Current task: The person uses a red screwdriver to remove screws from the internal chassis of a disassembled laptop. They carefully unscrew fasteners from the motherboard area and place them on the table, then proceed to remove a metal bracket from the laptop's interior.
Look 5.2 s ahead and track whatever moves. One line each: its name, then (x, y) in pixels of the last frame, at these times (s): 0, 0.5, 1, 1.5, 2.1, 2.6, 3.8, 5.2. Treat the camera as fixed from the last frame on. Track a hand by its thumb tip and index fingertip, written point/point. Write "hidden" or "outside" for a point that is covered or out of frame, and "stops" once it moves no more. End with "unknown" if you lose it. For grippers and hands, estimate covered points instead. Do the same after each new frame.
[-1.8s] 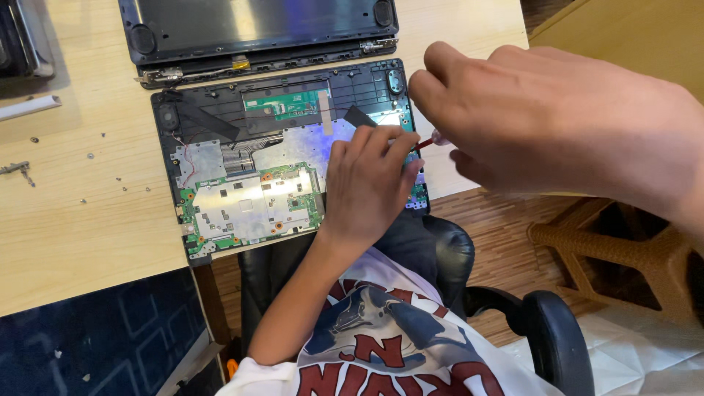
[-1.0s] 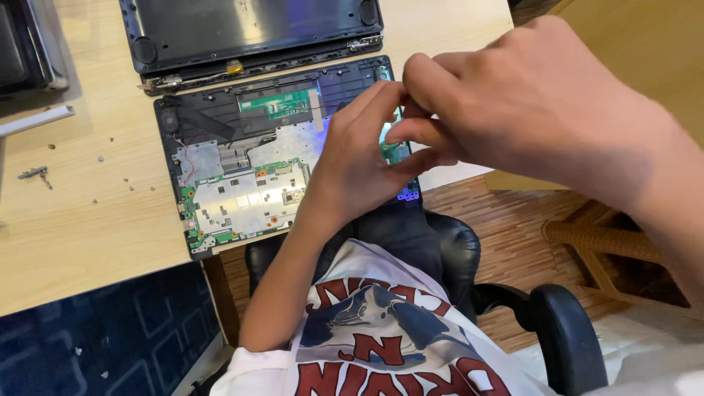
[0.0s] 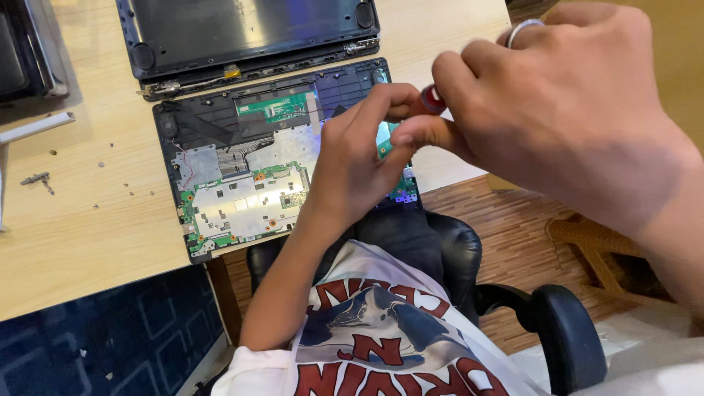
red screwdriver: (431, 101) (429, 109) (401, 144) hidden hidden hidden (468, 59) (481, 50)
left hand: (414, 131)/(414, 110) (426, 132)/(418, 106) (426, 131)/(420, 113) (414, 143)/(407, 111) (397, 146)/(407, 137) (418, 152)/(411, 109) (423, 203)/(382, 143) (134, 217)/(135, 217)
right hand: (403, 134)/(470, 97) (426, 129)/(452, 91) (390, 127)/(472, 106) (399, 139)/(444, 109) (466, 105)/(418, 112) (413, 137)/(465, 102) (503, 81)/(500, 76) (499, 93)/(515, 100)

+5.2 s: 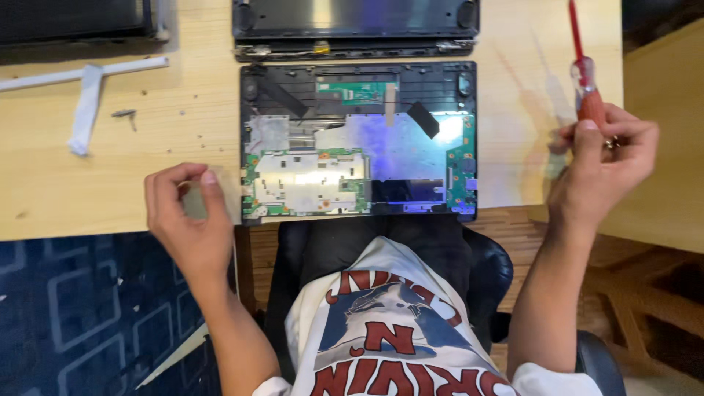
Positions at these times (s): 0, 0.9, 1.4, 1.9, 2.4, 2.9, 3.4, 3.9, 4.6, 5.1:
red screwdriver: (583, 75) (597, 77) (601, 73) (591, 82) (583, 89) (572, 93) (514, 146) (408, 222) (407, 203) (420, 173)
small wide-head screw: (181, 112) (181, 112) (181, 112) (181, 112) hidden hidden hidden (305, 192) (315, 171) (332, 144)
left hand: (205, 171)/(205, 172) (226, 166)/(225, 167) (215, 171)/(226, 173) (177, 179)/(179, 171) (177, 117)/(170, 118) (154, 105)/(148, 106) (211, 138)/(223, 142) (282, 195)/(301, 190) (296, 173)/(306, 178) (284, 137)/(298, 141)
right hand: (589, 124)/(608, 134) (606, 121)/(631, 100) (604, 126)/(609, 88) (583, 119)/(573, 140) (580, 115)/(568, 138) (572, 120)/(582, 117) (522, 162)/(521, 149) (415, 234)/(420, 207) (421, 215)/(419, 199) (433, 178)/(433, 159)

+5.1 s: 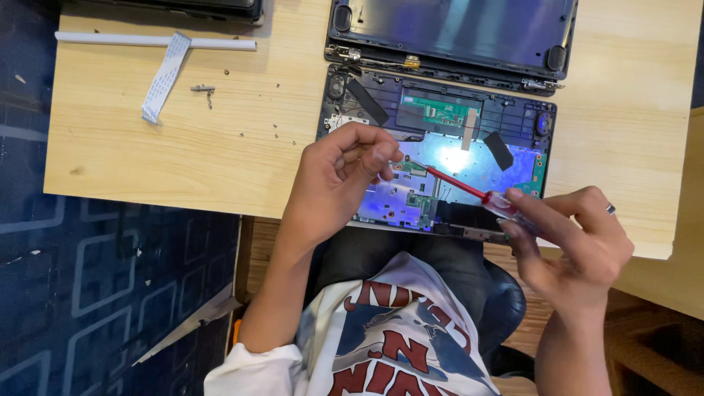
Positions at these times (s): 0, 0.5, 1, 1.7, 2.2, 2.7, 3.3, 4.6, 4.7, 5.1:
red screwdriver: (498, 204) (510, 172) (510, 169) (511, 173) (525, 191) (489, 169) (449, 157) (393, 158) (396, 162) hidden
small wide-head screw: (406, 158) (415, 153) (417, 150) (420, 157) (433, 170) hidden hidden hidden hidden hidden
left hand: (388, 147)/(392, 153) (410, 225)/(387, 157) (416, 222)/(384, 157) (411, 220)/(385, 157) (415, 209)/(388, 154) (411, 211)/(387, 157) (409, 211)/(382, 161) (396, 160)/(396, 148) (403, 173)/(403, 150) (404, 170)/(407, 145)
right hand: (511, 211)/(517, 193) (532, 181)/(528, 157) (528, 178)/(527, 152) (531, 183)/(524, 159) (542, 203)/(537, 174) (497, 178)/(496, 159) (445, 155)/(466, 148) (425, 164)/(395, 136) (412, 161)/(415, 135) (459, 153)/(402, 125)

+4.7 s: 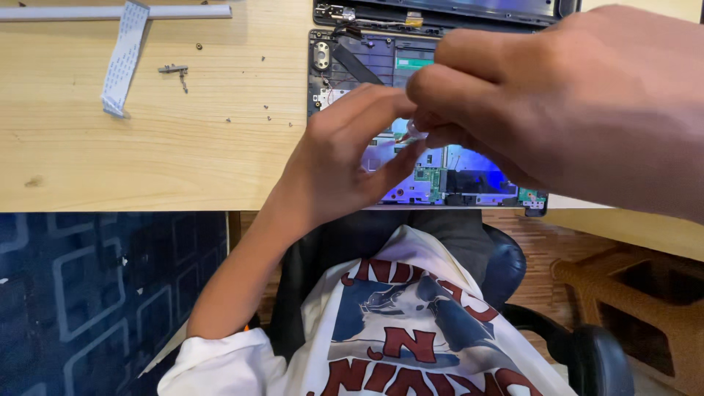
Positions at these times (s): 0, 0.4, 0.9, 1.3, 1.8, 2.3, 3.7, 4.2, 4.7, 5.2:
red screwdriver: (416, 130) hidden hidden hidden (424, 127) (456, 125) (470, 139) (418, 150) (448, 127) (475, 139)
left hand: (426, 142)/(425, 116) (419, 139)/(423, 110) (401, 137)/(424, 115) (434, 134)/(440, 102) (412, 137)/(423, 100) (387, 156)/(391, 138) (386, 157)/(391, 139) (393, 165)/(397, 147) (393, 158)/(395, 134) (388, 154)/(391, 132)
right hand: (435, 128)/(436, 97) (490, 112)/(424, 86) (489, 88)/(478, 105) (450, 126)/(506, 99) (487, 135)/(495, 108) (470, 127)/(545, 105) (479, 118)/(559, 170) (501, 130)/(490, 133) (456, 101)/(516, 106) (468, 115)/(503, 124)

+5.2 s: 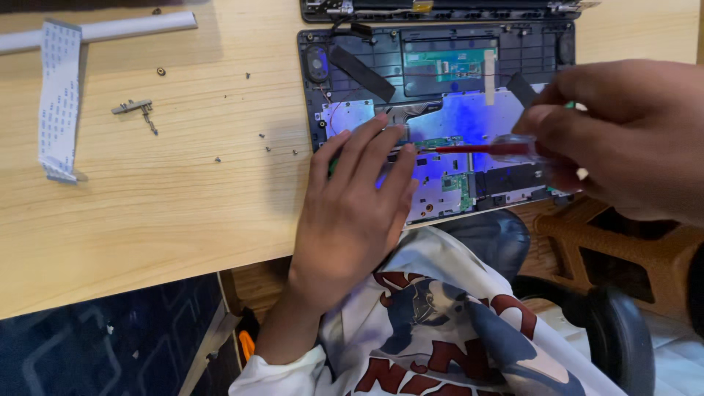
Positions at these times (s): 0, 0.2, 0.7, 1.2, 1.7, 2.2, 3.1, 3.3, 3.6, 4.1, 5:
red screwdriver: (508, 148) (487, 151) (466, 146) (484, 145) outside (659, 81) (680, 95) (601, 201) (542, 288) (538, 286) (510, 273)
left hand: (409, 178)/(410, 153) (417, 182)/(417, 157) (415, 176)/(414, 151) (413, 178)/(415, 154) (399, 192)/(404, 176) (245, 188)/(242, 170) (302, 152)/(300, 154) (455, 245)/(435, 239) (511, 312)/(486, 296) (494, 308)/(474, 292) (459, 291)/(452, 285)
right hand: (500, 124)/(538, 129) (533, 188)/(504, 113) (518, 165)/(503, 144) (493, 124)/(573, 156) outside (635, 102)/(632, 102) (656, 121)/(675, 93) (620, 215)/(603, 188) (552, 301)/(534, 274) (548, 296)/(533, 273) (514, 282)/(516, 266)

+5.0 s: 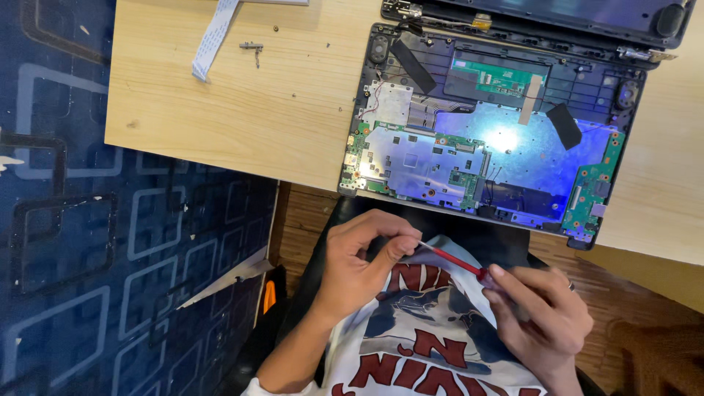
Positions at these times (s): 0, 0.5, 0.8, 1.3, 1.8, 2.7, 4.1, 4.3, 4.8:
red screwdriver: (489, 277) (513, 261) (580, 264) (574, 261) (512, 257) (482, 257) (472, 183) (465, 182) (432, 176)
tiny screw: (294, 95) (294, 95) (294, 95) hidden hidden (405, 206) (392, 170) (384, 174) (364, 174)
left hand: (412, 239)/(415, 242) (369, 224)/(380, 226) (363, 222)/(367, 217) (281, 105)/(280, 96) (368, 181)/(369, 177) (399, 209)/(398, 203) (343, 160)/(349, 150) (347, 169)/(348, 153) (333, 174)/(345, 159)
right hand: (491, 287)/(497, 271) (512, 270)/(522, 248) (571, 272)/(593, 252) (565, 268)/(588, 242) (506, 264)/(519, 245) (479, 262)/(489, 245) (483, 195)/(473, 176) (480, 205)/(463, 168) (445, 194)/(428, 164)

